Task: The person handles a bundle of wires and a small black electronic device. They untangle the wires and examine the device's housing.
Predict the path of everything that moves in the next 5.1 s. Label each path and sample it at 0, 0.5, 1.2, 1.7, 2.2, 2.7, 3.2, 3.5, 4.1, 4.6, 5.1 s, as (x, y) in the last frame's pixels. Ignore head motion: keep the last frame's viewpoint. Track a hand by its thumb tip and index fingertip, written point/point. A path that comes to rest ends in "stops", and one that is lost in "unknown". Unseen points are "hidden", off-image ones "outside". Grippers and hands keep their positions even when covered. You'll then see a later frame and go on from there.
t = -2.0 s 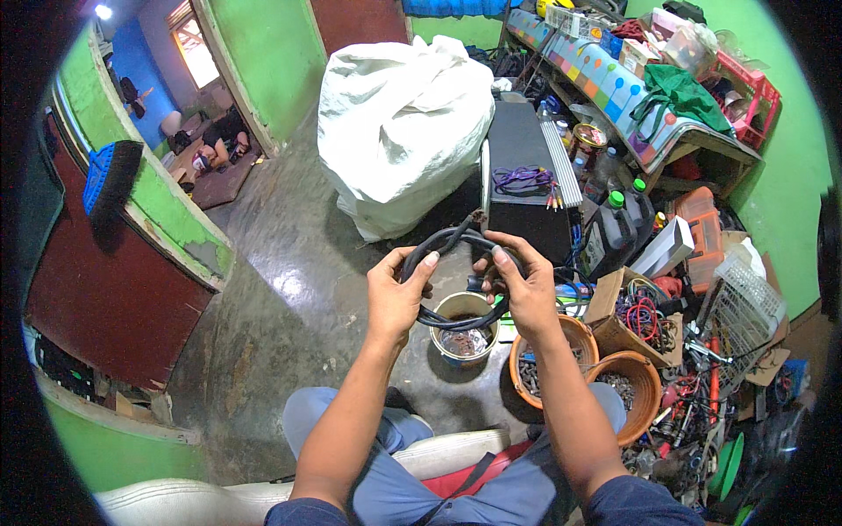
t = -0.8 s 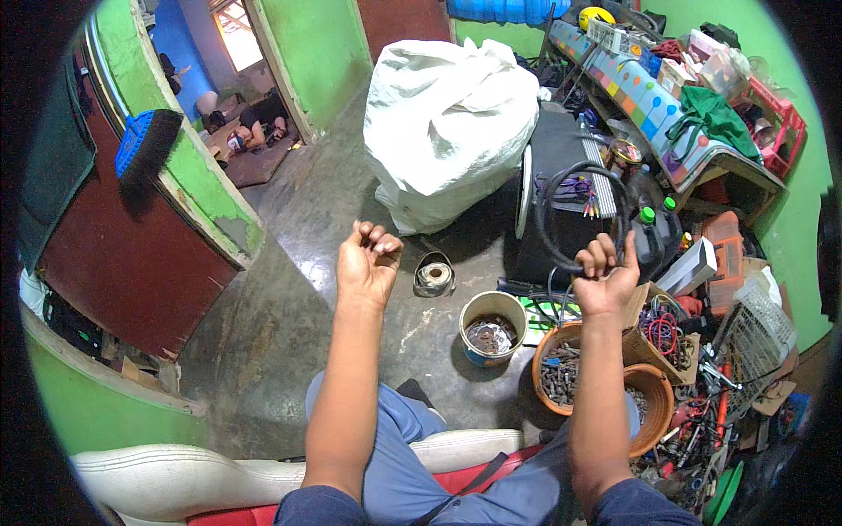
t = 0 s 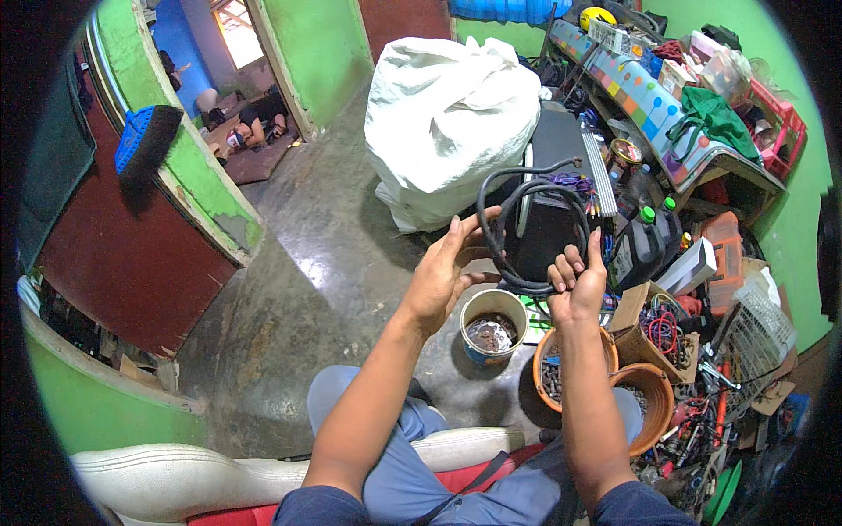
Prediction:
thick black cable: (531, 189) (494, 186) (514, 189) (512, 226) (525, 264) (554, 307) (549, 300) (550, 288) (541, 261) (545, 253) (535, 247)
left hand: (478, 228)/(491, 211) (462, 225)/(457, 197) (472, 236)/(475, 239) (498, 241)/(487, 258) (517, 272)/(506, 287) (539, 309)/(540, 321) (531, 303)/(534, 314) (530, 297)/(534, 306) (499, 270)/(511, 283) (491, 261)/(509, 276) (478, 251)/(493, 262)
right hand: (597, 231)/(581, 241) (542, 233)/(531, 227) (554, 233)/(550, 215) (534, 243)/(538, 226) (551, 258)/(552, 255) (561, 348)/(571, 341) (544, 347)/(547, 336) (529, 339)/(534, 341) (549, 331)/(542, 319) (564, 300)/(581, 263) (590, 283)/(586, 290)

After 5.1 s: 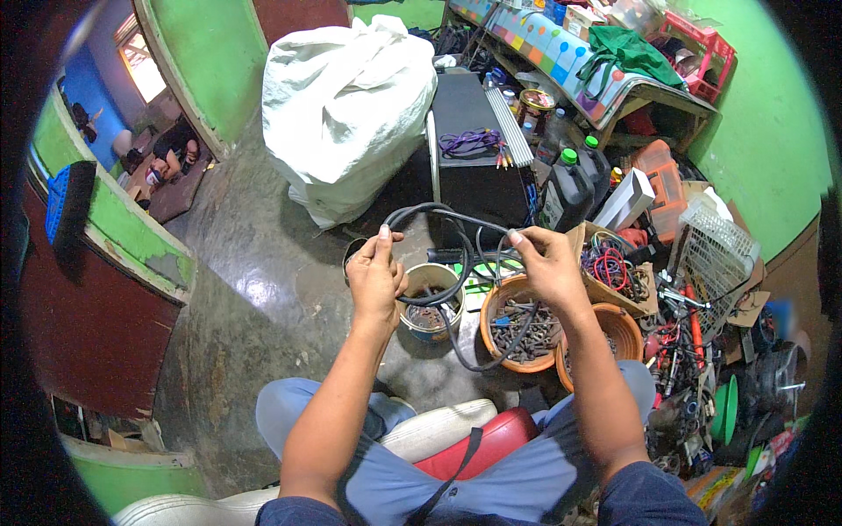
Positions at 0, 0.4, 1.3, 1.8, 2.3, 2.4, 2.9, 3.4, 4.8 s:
thick black cable: (442, 212) (449, 210) (482, 254) (476, 244) (471, 266) (473, 264) (469, 275) (466, 277) (460, 235)
left hand: (382, 229)/(402, 237) (393, 231)/(414, 234) (455, 266)/(455, 257) (436, 251)/(441, 243) (443, 267)/(447, 257) (449, 271)/(450, 257) (442, 269)/(438, 256) (445, 262)/(446, 262) (405, 260)/(391, 229)
right hand: (512, 236)/(510, 244) (517, 239)/(515, 236) (530, 251)/(522, 249) (522, 251)/(520, 252) (502, 272)/(507, 257) (493, 278)/(496, 245) (479, 285)/(497, 274) (484, 280)/(500, 278) (543, 245)/(533, 226)

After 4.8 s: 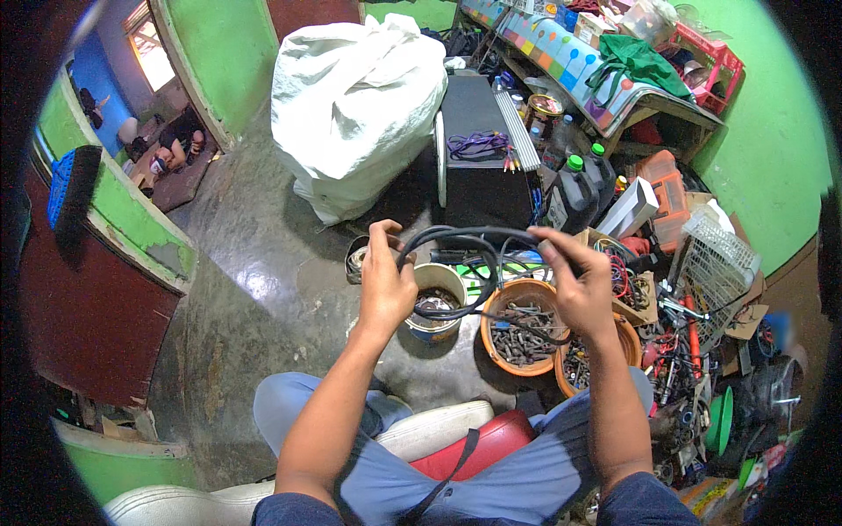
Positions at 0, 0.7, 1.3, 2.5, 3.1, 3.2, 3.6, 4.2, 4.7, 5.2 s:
thick black cable: (466, 235) (464, 240) (461, 251) (462, 252) (468, 267) (473, 269) (483, 271) (476, 243) (508, 263) (462, 269)
left hand: (409, 258)/(397, 227) (418, 254)/(411, 238) (411, 257)/(418, 235) (415, 258)/(415, 243) (451, 285)/(454, 268) (457, 290)/(460, 273) (464, 287)/(467, 267) (347, 228)/(364, 242) (421, 245)/(413, 226) (451, 277)/(443, 247)
right hand: (548, 248)/(538, 229) (527, 252)/(524, 240) (521, 270)/(517, 258) (521, 276)/(516, 262) (488, 285)/(481, 273) (487, 282)/(480, 277) (479, 270)/(474, 278) (543, 231)/(532, 228) (527, 246)/(515, 253) (473, 285)/(468, 289)

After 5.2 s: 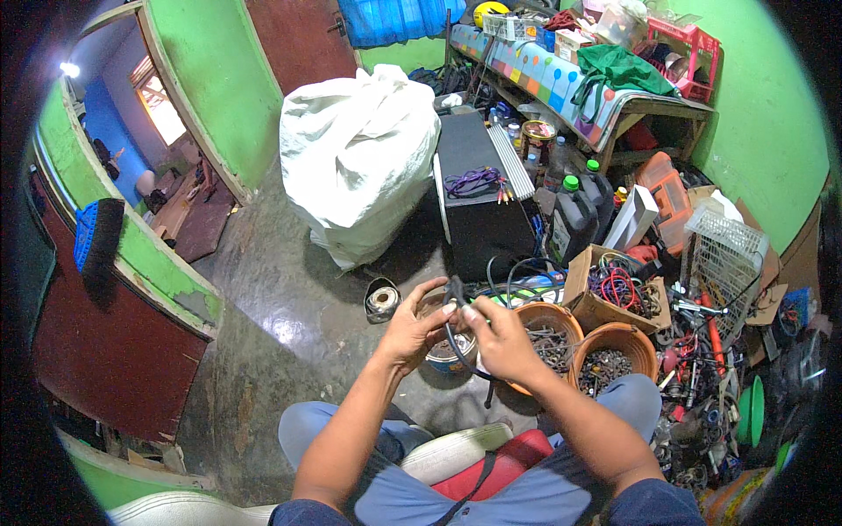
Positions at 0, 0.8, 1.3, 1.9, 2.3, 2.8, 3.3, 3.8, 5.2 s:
thick black cable: (458, 300) (491, 251) (466, 259) (485, 267) (475, 284) (462, 268) (439, 232) (446, 223) (456, 242)
left hand: (449, 308)/(442, 282) (360, 266)/(381, 265) (401, 280)/(408, 290) (311, 266)/(326, 266) (429, 294)/(416, 267) (422, 289)/(427, 292) (392, 282)/(406, 282) (407, 282)/(414, 274) (401, 281)/(400, 279)
right hand: (467, 313)/(465, 318) (603, 223)/(561, 255) (500, 280)/(499, 266) (571, 234)/(549, 242) (518, 266)/(502, 281) (509, 264)/(494, 274) (469, 319)/(476, 283) (485, 293)/(497, 282) (516, 268)/(518, 291)

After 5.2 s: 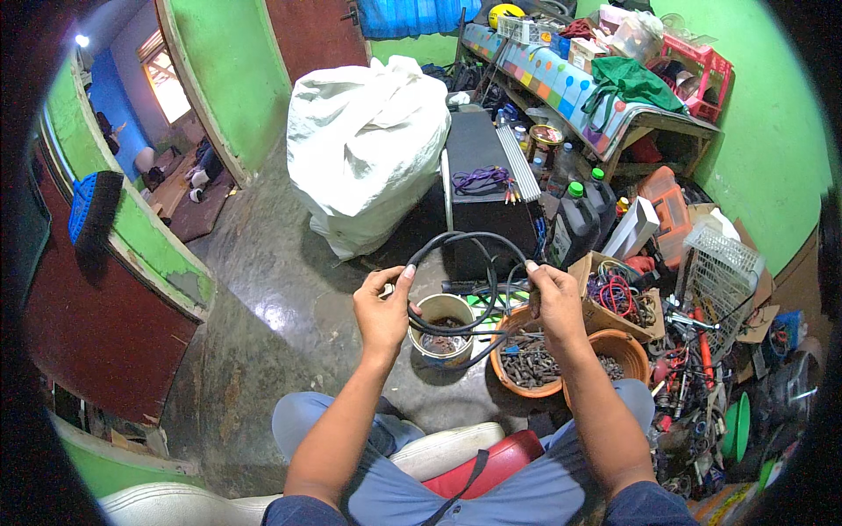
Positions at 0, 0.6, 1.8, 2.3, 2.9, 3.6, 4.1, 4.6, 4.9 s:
thick black cable: (468, 237) (461, 285) (439, 291) (432, 316) (419, 315) (456, 345) (477, 308) (468, 352) (466, 340)
left hand: (410, 272)/(408, 270) (436, 286)/(438, 286) (361, 255)/(374, 260) (372, 259)/(386, 255) (300, 269)/(314, 264) (346, 245)/(355, 259) (299, 252)/(309, 273) (344, 252)/(363, 258) (401, 274)/(421, 286)
right hand: (526, 268)/(526, 290) (492, 299)/(500, 280) (499, 321)/(502, 319) (474, 338)/(488, 288) (530, 270)/(528, 287) (580, 238)/(566, 257) (680, 226)/(665, 233) (590, 243)/(569, 235) (527, 286)/(516, 290)

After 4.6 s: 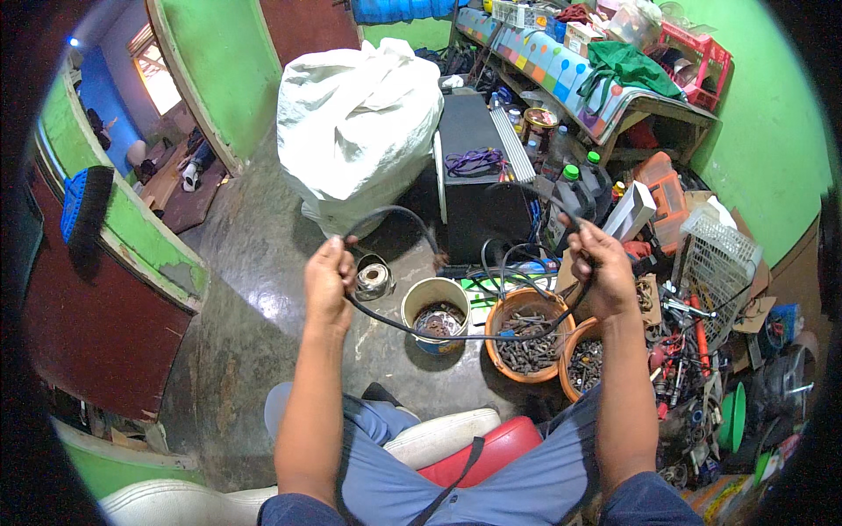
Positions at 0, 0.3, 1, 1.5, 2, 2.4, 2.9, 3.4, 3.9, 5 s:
thick black cable: (460, 338) (459, 325) (434, 283) (490, 245) (468, 236) (448, 260) (476, 267) (455, 279) (432, 285) (448, 301)
left hand: (333, 236)/(353, 242) (391, 258)/(413, 270) (416, 267)/(429, 299) (473, 303)/(475, 328) (419, 268)/(437, 276) (456, 288)/(462, 300) (474, 312)/(476, 311) (452, 291)/(450, 290) (408, 267)/(425, 265) (449, 283)/(456, 303)
right hand: (585, 226)/(564, 218) (521, 269)/(510, 273) (489, 270)/(474, 276) (546, 233)/(524, 241) (536, 235)/(517, 247) (513, 251)/(478, 251) (491, 265)/(477, 264) (460, 301)/(455, 292) (454, 314)/(441, 297) (486, 293)/(478, 290)

